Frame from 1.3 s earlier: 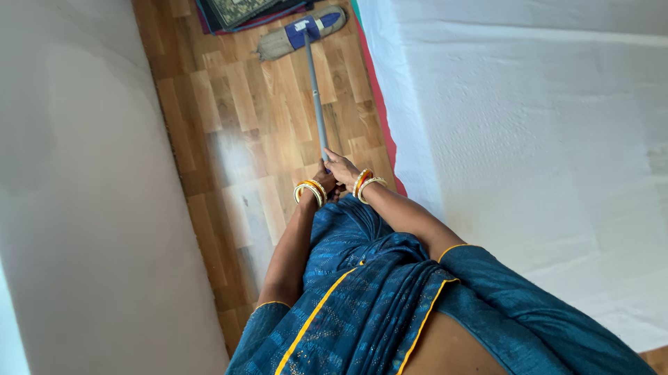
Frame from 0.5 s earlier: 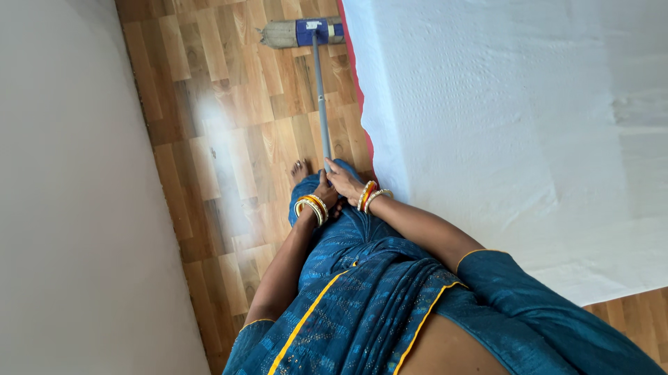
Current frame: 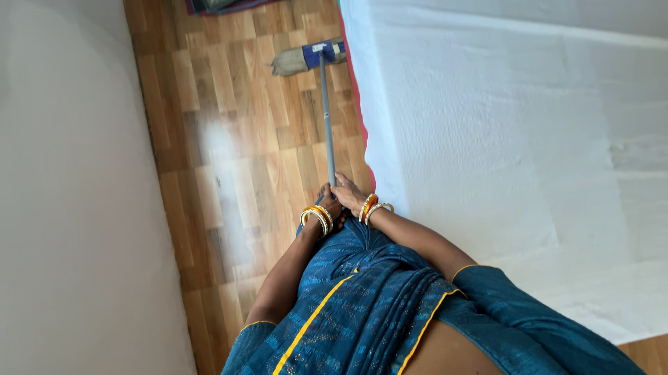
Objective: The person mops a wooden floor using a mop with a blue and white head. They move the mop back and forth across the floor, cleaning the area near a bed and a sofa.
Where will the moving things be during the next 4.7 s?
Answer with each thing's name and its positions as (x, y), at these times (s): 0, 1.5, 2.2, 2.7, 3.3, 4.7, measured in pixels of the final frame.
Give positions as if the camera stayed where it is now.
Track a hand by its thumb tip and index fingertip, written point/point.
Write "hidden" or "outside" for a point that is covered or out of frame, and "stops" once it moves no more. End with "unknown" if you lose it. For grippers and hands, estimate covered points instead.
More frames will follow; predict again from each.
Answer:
flat mop with blue head and grey handle: (327, 115) (343, 114) (359, 169) (347, 133) (343, 98) (361, 165)
left hand: (344, 204)/(342, 188) (362, 194)/(345, 183) (384, 249)/(372, 232) (362, 213)/(349, 201) (351, 163)/(355, 177) (380, 272)/(378, 252)
right hand: (332, 186)/(334, 173) (351, 184)/(349, 173) (370, 241)/(371, 226) (351, 203)/(355, 189) (343, 163)/(349, 150) (368, 241)/(373, 224)

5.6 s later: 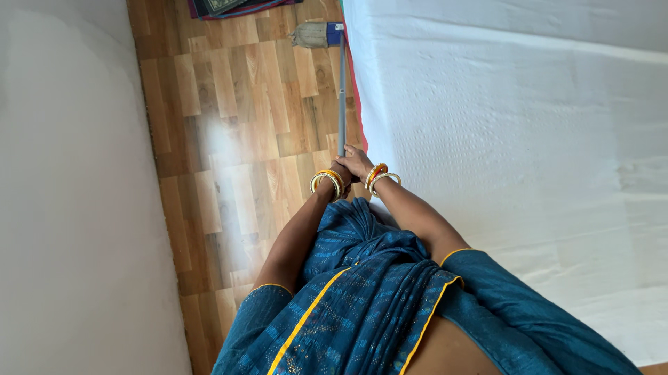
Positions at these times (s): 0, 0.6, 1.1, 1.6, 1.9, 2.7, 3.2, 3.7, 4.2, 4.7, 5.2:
flat mop with blue head and grey handle: (342, 91) (351, 135) (351, 182) (333, 150) (317, 110) (311, 109) (320, 157) (311, 143) (286, 79) (285, 66) (289, 120)
left hand: (341, 160)/(350, 178) (359, 206)/(369, 225) (365, 260)/(355, 260) (345, 230)/(334, 228) (323, 190)/(316, 190) (314, 189)/(305, 187) (328, 243)/(318, 242) (322, 228)/(312, 226) (295, 159)/(288, 160) (298, 146)/(292, 149) (307, 202)/(299, 202)
right hand: (337, 158)/(345, 146) (352, 208)/(359, 192) (355, 262)/(359, 242) (331, 228)/(338, 211) (308, 184)/(317, 168) (302, 185)/(313, 168) (319, 241)/(324, 219) (313, 224)/(318, 204) (283, 153)/(292, 138) (282, 141)/(296, 125) (290, 198)/(301, 178)

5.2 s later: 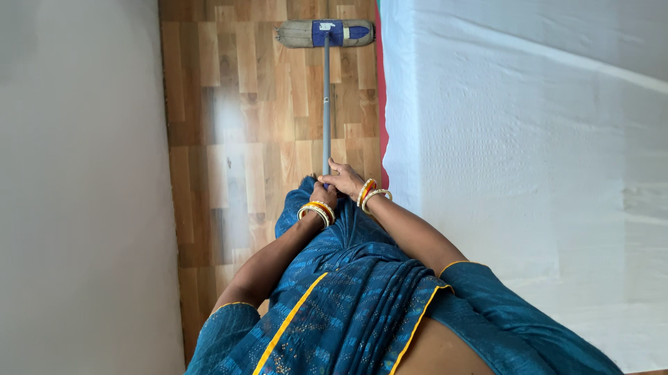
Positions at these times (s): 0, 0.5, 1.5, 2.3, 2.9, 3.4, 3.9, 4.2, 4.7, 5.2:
flat mop with blue head and grey handle: (327, 100) (314, 129) (285, 34) (271, 122) (263, 121) (237, 46) (227, 48) (224, 92) (211, 152) (200, 116)
left hand: (332, 184)/(322, 184) (318, 215)/(308, 213) (289, 115)/(280, 117) (273, 210)/(265, 206) (269, 211)/(262, 209) (245, 133)/(238, 134) (235, 137)/(230, 140) (232, 180)/(225, 178) (222, 241)/(217, 240) (214, 205)/(208, 204)
right hand: (320, 178)/(330, 159) (307, 212)/(316, 192) (274, 106)/(287, 92) (259, 204)/(268, 184) (255, 206)/(268, 185) (225, 123)/(241, 108) (214, 127)/(232, 111) (208, 174)/(227, 155) (203, 239)/(219, 214) (193, 201)/(211, 179)

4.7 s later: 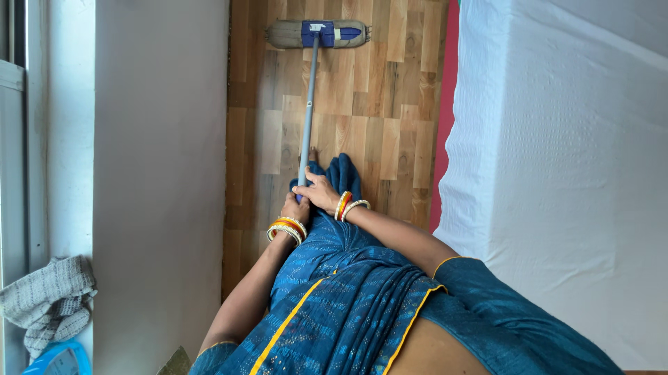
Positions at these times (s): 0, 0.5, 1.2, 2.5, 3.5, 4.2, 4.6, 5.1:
flat mop with blue head and grey handle: (309, 103) (299, 66) outside (254, 104) (235, 17) (251, 131) (245, 146) (234, 92)
left hand: (306, 194)/(297, 194) (299, 159)/(289, 158) (278, 82)/(268, 83) (258, 196)/(249, 195) (245, 111)/(235, 111) (262, 219)/(260, 221) (254, 232)/(248, 220) (239, 172)/(235, 164)
right hand: (296, 188)/(306, 167) (287, 150)/(299, 132) (262, 66)/(278, 55) (241, 190)/(251, 171) (224, 99)/(242, 85) (243, 216)/(257, 193) (242, 224)/(257, 201) (228, 164)/(237, 146)

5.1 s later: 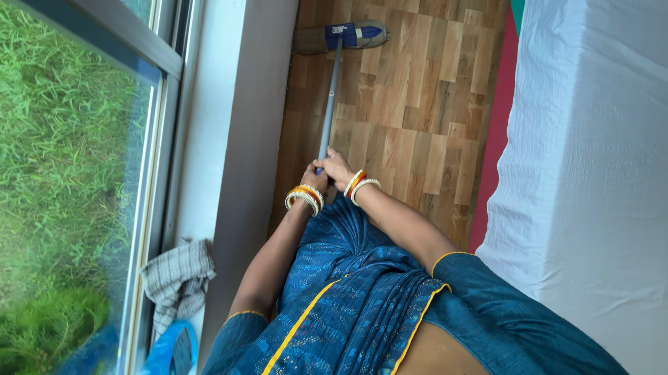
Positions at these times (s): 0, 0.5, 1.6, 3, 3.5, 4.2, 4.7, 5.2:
flat mop with blue head and grey handle: (331, 94) (335, 45) (356, 194) (352, 96) (366, 134) (420, 228) (427, 177) (435, 118)
left hand: (325, 170)/(318, 162) (332, 114)/(334, 117) (345, 268)/(345, 262) (343, 169)/(338, 165) (355, 215)/(344, 196) (396, 303)/(384, 280) (408, 248)/(400, 235) (413, 186)/(406, 183)
right hand: (315, 161)/(320, 145) (328, 109)/(317, 113) (341, 269)/(327, 282) (335, 165)/(333, 161) (351, 211)/(350, 217) (395, 300)/(391, 303) (406, 244)/(400, 243) (416, 178)/(417, 167)

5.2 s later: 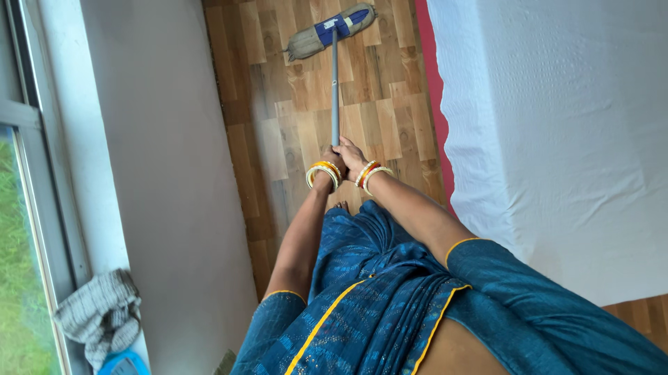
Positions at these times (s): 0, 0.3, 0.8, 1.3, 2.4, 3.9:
flat mop with blue head and grey handle: (335, 83) (339, 88) (353, 125) (406, 191) (417, 109) (476, 226)
left hand: (342, 157)/(339, 157) (353, 164)/(345, 162) (364, 209)/(354, 196) (418, 276)/(399, 258) (422, 184)/(408, 175) (492, 304)/(467, 286)
right hand: (335, 148)/(337, 137) (346, 159)/(347, 148) (354, 200)/(355, 186) (405, 265)/(401, 248) (409, 174)/(407, 162) (484, 297)/(475, 280)

